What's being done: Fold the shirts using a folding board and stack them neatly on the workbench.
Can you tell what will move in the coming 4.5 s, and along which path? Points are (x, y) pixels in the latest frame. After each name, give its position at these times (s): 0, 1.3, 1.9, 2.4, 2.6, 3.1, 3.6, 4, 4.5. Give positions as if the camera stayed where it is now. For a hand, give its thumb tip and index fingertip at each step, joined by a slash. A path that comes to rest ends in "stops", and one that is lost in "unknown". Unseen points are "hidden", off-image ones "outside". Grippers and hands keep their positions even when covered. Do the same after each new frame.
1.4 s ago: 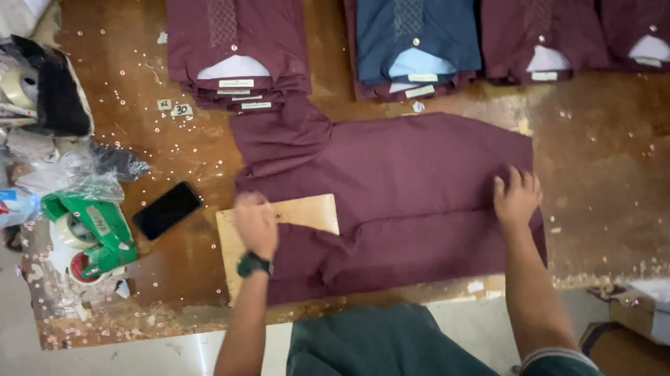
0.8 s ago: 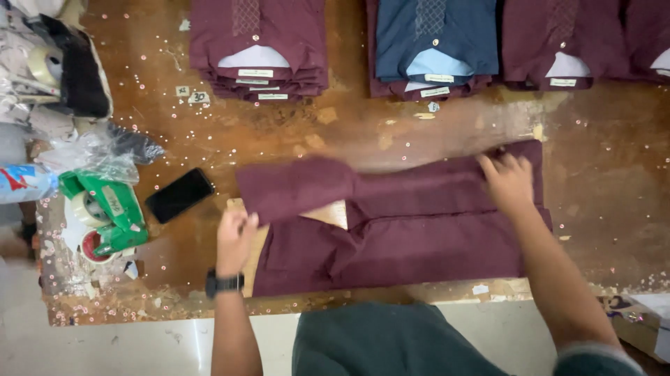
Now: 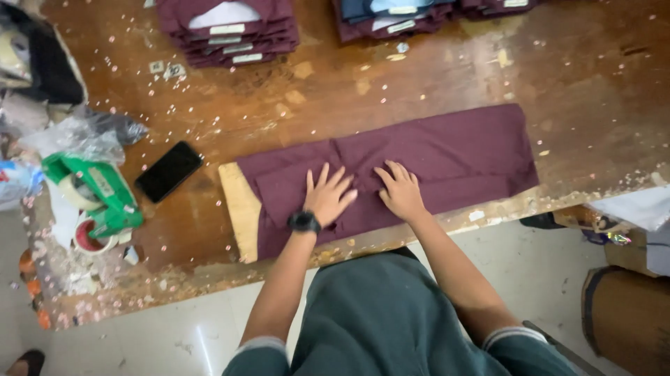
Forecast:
maroon shirt with patterned placket: (387, 175) (378, 183) (367, 191) (324, 194) (315, 206) (286, 208) (295, 200) (308, 194) (307, 193)
wooden folding board: (243, 211) (243, 211) (243, 211) (243, 211) (243, 211) (241, 209) (362, 221) (371, 217) (369, 218)
left hand: (354, 195)/(350, 178) (521, 192)/(523, 173) (432, 219)/(411, 225) (402, 215)/(396, 208) (310, 238)/(309, 237) (264, 253)/(265, 259) (322, 266)/(315, 259) (331, 255)/(324, 254) (321, 255)/(315, 256)
right hand: (384, 192)/(379, 171) (498, 120)/(498, 111) (483, 168)/(465, 167) (397, 179)/(398, 173) (293, 210)/(289, 202) (262, 170)/(264, 151) (343, 162)/(334, 163) (361, 165)/(356, 155) (385, 172)/(383, 165)

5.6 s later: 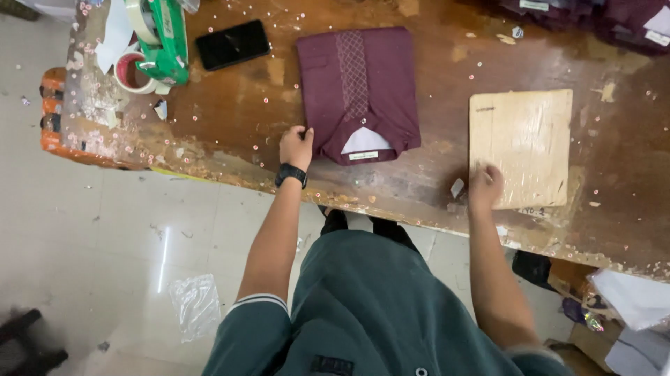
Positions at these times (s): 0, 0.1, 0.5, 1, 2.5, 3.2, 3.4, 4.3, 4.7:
maroon shirt with patterned placket: (358, 94) (356, 96) (364, 134) (589, 116) outside stops
left hand: (312, 130)/(304, 129) (314, 139)/(306, 139) (343, 184)/(333, 180) (575, 113)/(580, 86) (334, 57)/(328, 44) outside outside outside outside
right hand: (477, 169)/(488, 166) (445, 138)/(453, 132) (412, 149)/(410, 146) (629, 119)/(628, 112) (406, 82)/(415, 77) outside outside outside outside

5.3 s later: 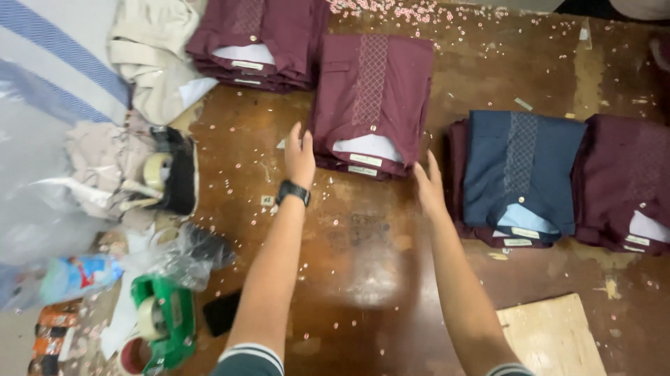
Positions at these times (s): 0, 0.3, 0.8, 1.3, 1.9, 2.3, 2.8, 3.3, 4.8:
maroon shirt with patterned placket: hidden hidden hidden outside outside outside outside outside (444, 332)
left hand: (311, 137)/(303, 125) (354, 336)/(353, 316) outside outside outside outside outside outside outside
right hand: (415, 166)/(428, 151) (391, 337)/(394, 316) outside outside outside outside outside outside outside

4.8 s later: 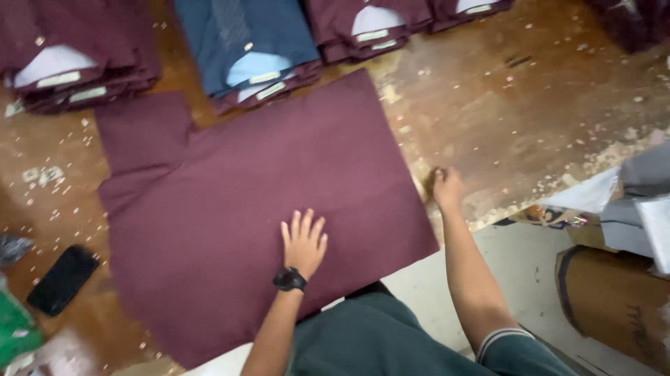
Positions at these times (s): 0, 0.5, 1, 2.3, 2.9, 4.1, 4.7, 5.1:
wooden folding board: hidden (418, 166) hidden (137, 294) stops
maroon shirt with patterned placket: (267, 214) (273, 217) (273, 217) (291, 201) (287, 199) (261, 198) (284, 221) (284, 221)
left hand: (324, 236)/(322, 220) (343, 239)/(338, 222) (190, 330)/(179, 320) (229, 367)/(214, 352) (141, 344)/(112, 336) (106, 221)/(91, 230) (201, 241)/(187, 225) (248, 256)/(237, 246)

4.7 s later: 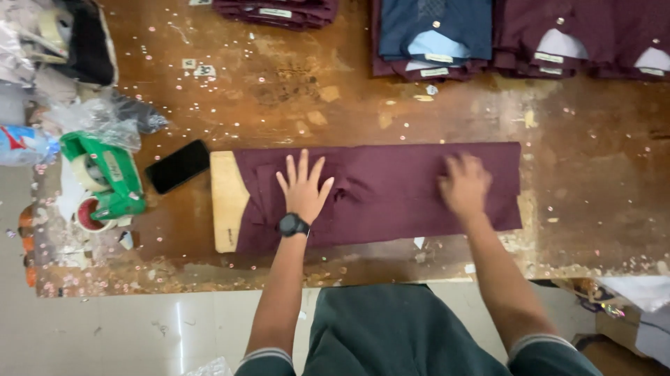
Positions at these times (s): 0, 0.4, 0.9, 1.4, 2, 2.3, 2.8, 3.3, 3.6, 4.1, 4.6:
maroon shirt with patterned placket: (377, 195) (377, 195) (373, 187) (385, 196) (385, 199) (381, 198) (378, 200) (379, 199) (380, 203) (376, 204) (355, 201)
left hand: (329, 182)/(321, 163) (357, 212)/(349, 200) (412, 208)/(408, 212) (401, 273)/(393, 271) (438, 218)/(433, 208) (480, 233)/(478, 226) (431, 205)/(429, 203) (431, 272)/(423, 275) (452, 262)/(447, 245) (506, 235)/(506, 209) (419, 237)/(423, 241)
right hand: (446, 182)/(450, 160) (527, 168)/(544, 162) (441, 208)/(439, 200) (432, 210)/(434, 207) (549, 183)/(546, 185) (532, 164)/(531, 158) (493, 175)/(494, 168) (490, 180)/(491, 168) (490, 181)/(491, 168) (506, 155)/(512, 142) (450, 189)/(436, 183)

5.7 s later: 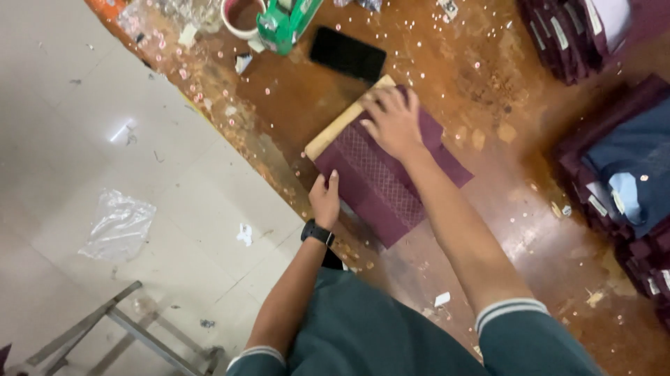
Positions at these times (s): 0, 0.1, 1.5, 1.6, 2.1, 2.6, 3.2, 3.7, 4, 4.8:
wooden folding board: (343, 120) (343, 120) (418, 259) (419, 260) (428, 276) (421, 271) (428, 267) (432, 338) (496, 345) (593, 319)
maroon shirt with patterned placket: (387, 172) (387, 164) (419, 189) (419, 188) (426, 196) (420, 194) (422, 186) (422, 181) (425, 183) (433, 223)
left hand: (333, 175)/(333, 172) (328, 169)/(316, 170) (388, 238)/(372, 226) (385, 237)/(369, 223) (387, 238)/(373, 224) (381, 235)/(370, 222) (377, 226)/(370, 218) (380, 227)/(373, 219) (384, 230)/(376, 221) (423, 233)/(423, 210)
right hand: (364, 121)/(363, 103) (403, 110)/(414, 94) (466, 213)/(470, 207) (468, 212)/(471, 208) (475, 224)/(472, 215) (464, 218)/(469, 210) (423, 273)/(414, 269) outside outside (472, 252)/(469, 237)

